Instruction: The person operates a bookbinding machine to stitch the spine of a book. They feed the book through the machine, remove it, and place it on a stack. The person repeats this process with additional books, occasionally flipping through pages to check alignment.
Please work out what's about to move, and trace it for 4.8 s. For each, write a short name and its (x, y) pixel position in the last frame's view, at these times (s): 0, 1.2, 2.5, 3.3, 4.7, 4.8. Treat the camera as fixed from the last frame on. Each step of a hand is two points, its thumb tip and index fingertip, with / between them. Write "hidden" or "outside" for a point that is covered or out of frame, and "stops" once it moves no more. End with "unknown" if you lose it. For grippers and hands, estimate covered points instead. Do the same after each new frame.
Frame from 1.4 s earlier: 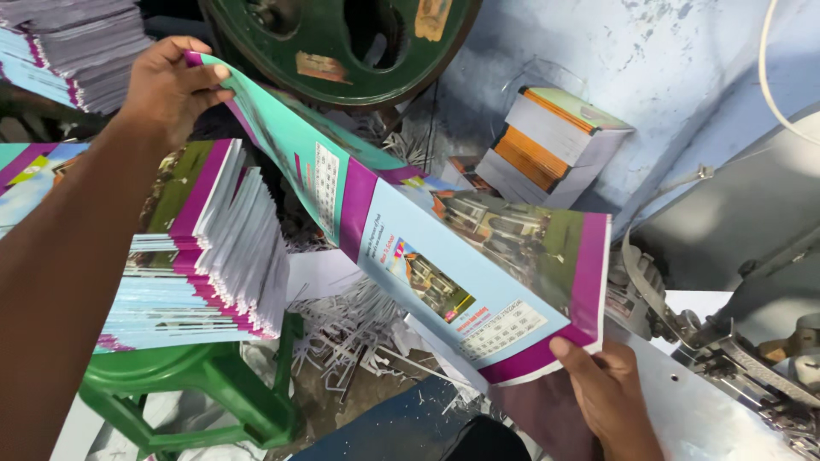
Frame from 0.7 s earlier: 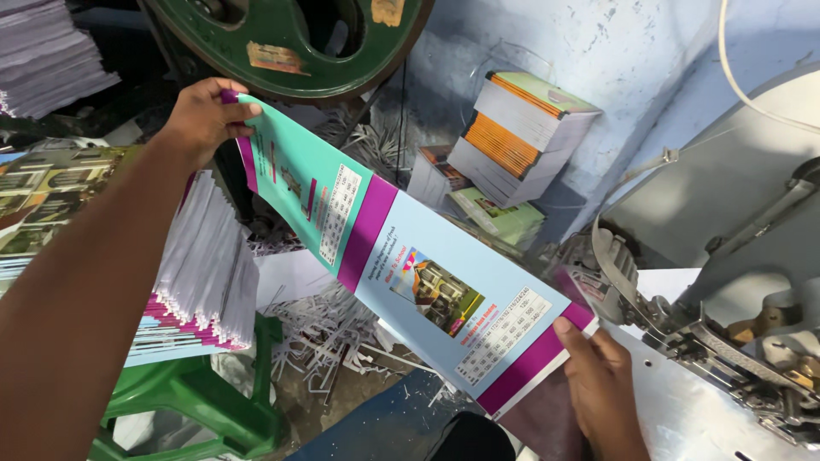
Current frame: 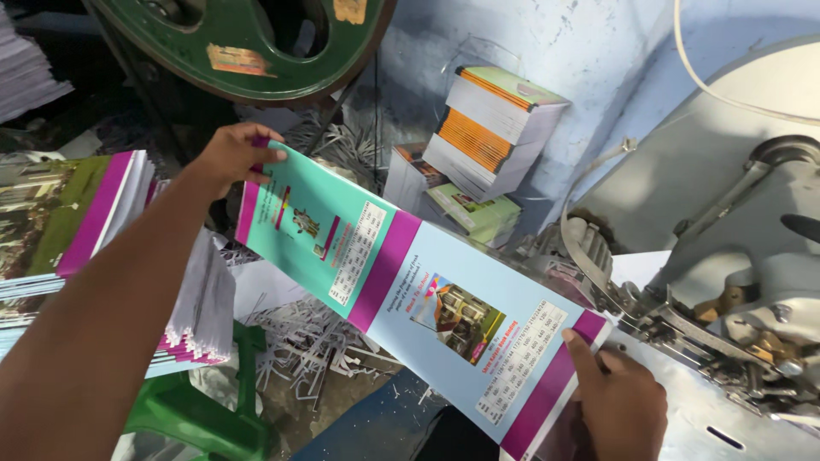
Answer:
teal and light blue book with purple bands: (384, 270) (490, 333) (514, 349) (558, 376) (611, 409) (614, 409)
left hand: (283, 157)/(279, 144) (388, 209)/(386, 198) (404, 217)/(402, 205) (439, 244)/(437, 219) (477, 264)/(478, 237) (480, 264)/(480, 236)
right hand: (567, 341)/(577, 374) (714, 429)/(782, 417) (750, 443)/(804, 410) (761, 460)/(819, 433) (755, 446)/(787, 403) (758, 447)/(792, 405)

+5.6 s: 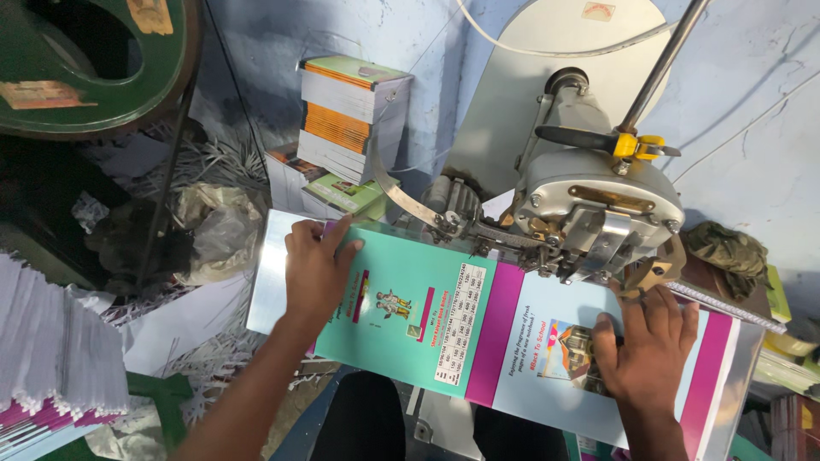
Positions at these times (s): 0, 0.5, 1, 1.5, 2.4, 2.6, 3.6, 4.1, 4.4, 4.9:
teal and light blue book with purple bands: (495, 334) (498, 339) (503, 341) (504, 340) (531, 350) (540, 352) (580, 363) (584, 364) (613, 372) (636, 375)
left hand: (358, 246)/(347, 218) (351, 273)/(344, 256) (351, 274)/(349, 258) (352, 275)/(349, 258) (374, 285)/(372, 266) (383, 287)/(380, 268) (421, 298)/(416, 278) (423, 297)/(420, 278) (450, 306)/(446, 284) (469, 326)/(458, 289)
right hand: (602, 324)/(618, 285) (605, 328)/(626, 296) (607, 328)/(631, 302) (612, 329)/(635, 302) (542, 307)/(584, 276) (545, 310)/(583, 280) (583, 321)/(617, 288) (587, 320)/(621, 294) (574, 320)/(597, 280) (585, 326)/(612, 289)

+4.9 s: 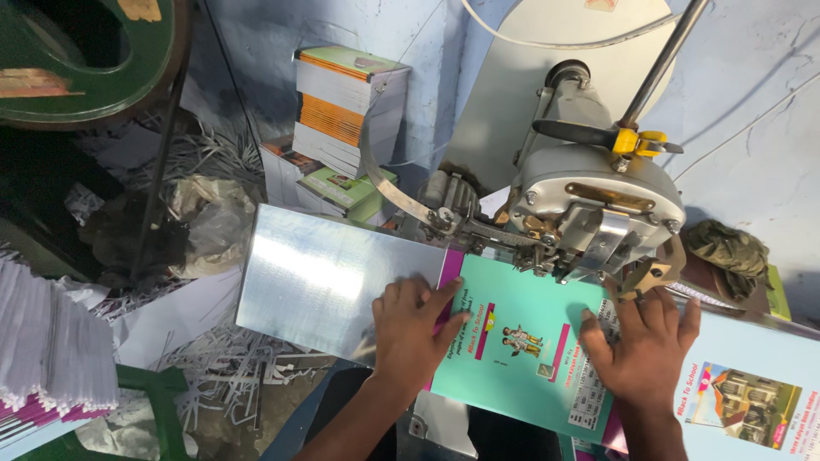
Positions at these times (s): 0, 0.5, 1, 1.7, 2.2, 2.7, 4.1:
teal and light blue book with purple bands: (635, 371) (649, 379) (649, 379) (708, 382) (715, 385) (718, 397) (813, 432)
left hand: (467, 319)/(457, 282) (473, 330)/(463, 290) (475, 331)/(466, 290) (493, 352)/(496, 306) (498, 357)/(502, 310) (503, 356)/(505, 310) (548, 377)/(565, 335)
right hand: (584, 321)/(613, 285) (601, 324)/(631, 297) (594, 319)/(625, 296) (574, 322)/(600, 279) (581, 326)/(610, 285) (591, 331)/(619, 286) outside

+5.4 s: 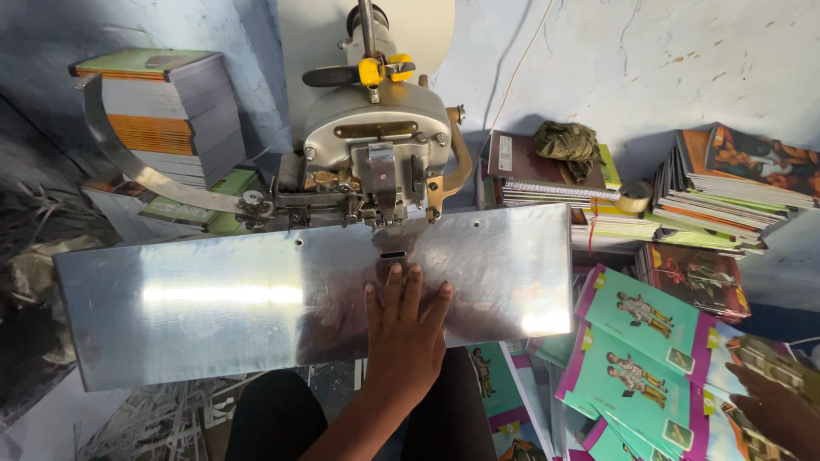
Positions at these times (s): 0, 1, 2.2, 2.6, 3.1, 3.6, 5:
teal and light blue book with purple bands: (702, 348) (685, 339) (685, 339) hidden hidden hidden hidden
left hand: (439, 330)/(445, 288) (437, 333)/(441, 290) (237, 337)/(207, 291) (145, 363)/(103, 317) outside outside outside
right hand: (719, 392)/(718, 352) (640, 273)/(647, 242) (248, 287)/(229, 257) (191, 288)/(178, 248) (188, 294)/(176, 255) (186, 295)/(177, 258) (61, 343)/(83, 307)

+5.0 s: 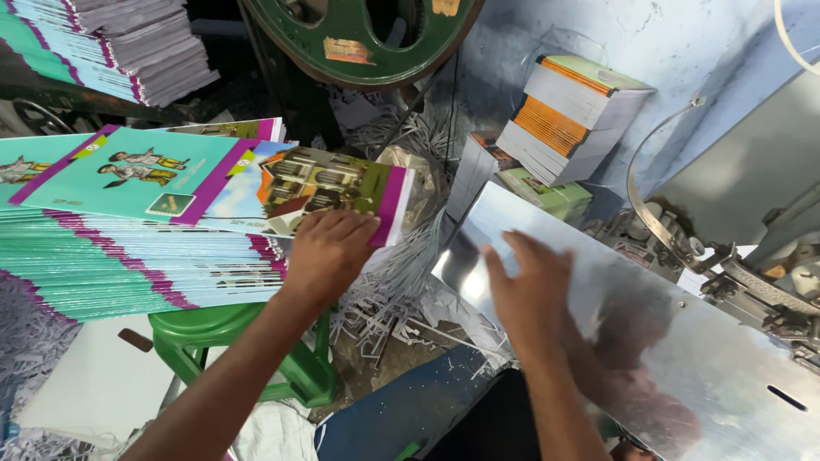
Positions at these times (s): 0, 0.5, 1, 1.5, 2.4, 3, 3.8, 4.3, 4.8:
teal and light blue book with purple bands: (215, 182) (257, 196) (281, 202) (279, 200) (327, 231) (407, 245) (432, 248) (448, 238) (425, 237)
left hand: (371, 239)/(374, 220) (424, 280)/(425, 244) (382, 191)/(373, 160) (373, 181)/(357, 158) (412, 188)/(401, 174) (373, 161)/(346, 159) (278, 167)/(242, 140) (258, 169)/(261, 137) (278, 146)/(274, 127)
right hand: (486, 254)/(504, 238) (435, 239)/(427, 227) (448, 259)/(449, 233) (447, 266)/(446, 242) (492, 297)/(484, 288) (583, 332)/(580, 319) (603, 349)/(606, 328) (647, 355)/(627, 348) (654, 367)/(631, 353)

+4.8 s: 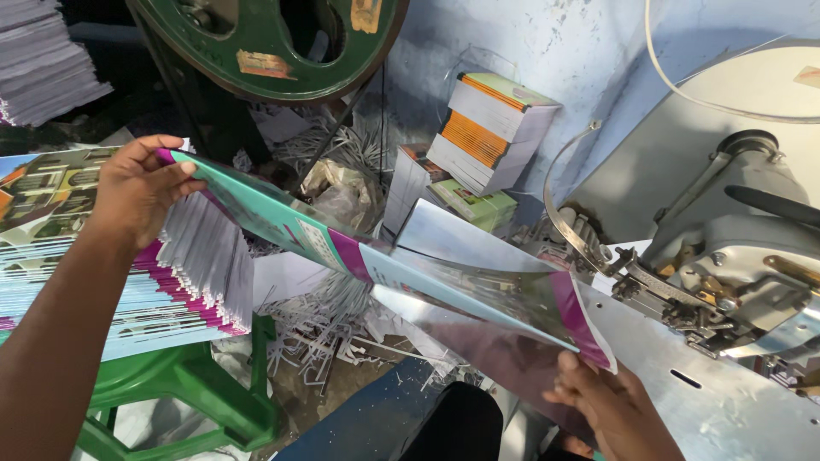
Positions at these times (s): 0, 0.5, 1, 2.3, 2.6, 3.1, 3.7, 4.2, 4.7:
teal and light blue book with purple bands: (348, 255) (346, 269) (334, 222) (357, 225) (384, 240) (434, 268) (481, 298) (493, 303) (495, 307)
left hand: (187, 164)/(180, 144) (190, 164)/(184, 145) (180, 138)/(168, 121) (239, 126)/(235, 109) (287, 140)/(286, 120) (342, 166)/(346, 153) (383, 191)/(385, 176) (394, 194)/(395, 181) (393, 196)/(395, 182)
right hand: (574, 358)/(556, 346) (567, 360)/(545, 340) (548, 290)/(535, 268) (528, 272)/(520, 261) (550, 295)/(551, 301) (606, 329)/(626, 358) (675, 376)/(718, 406) (691, 383)/(739, 351) (694, 390)/(744, 355)

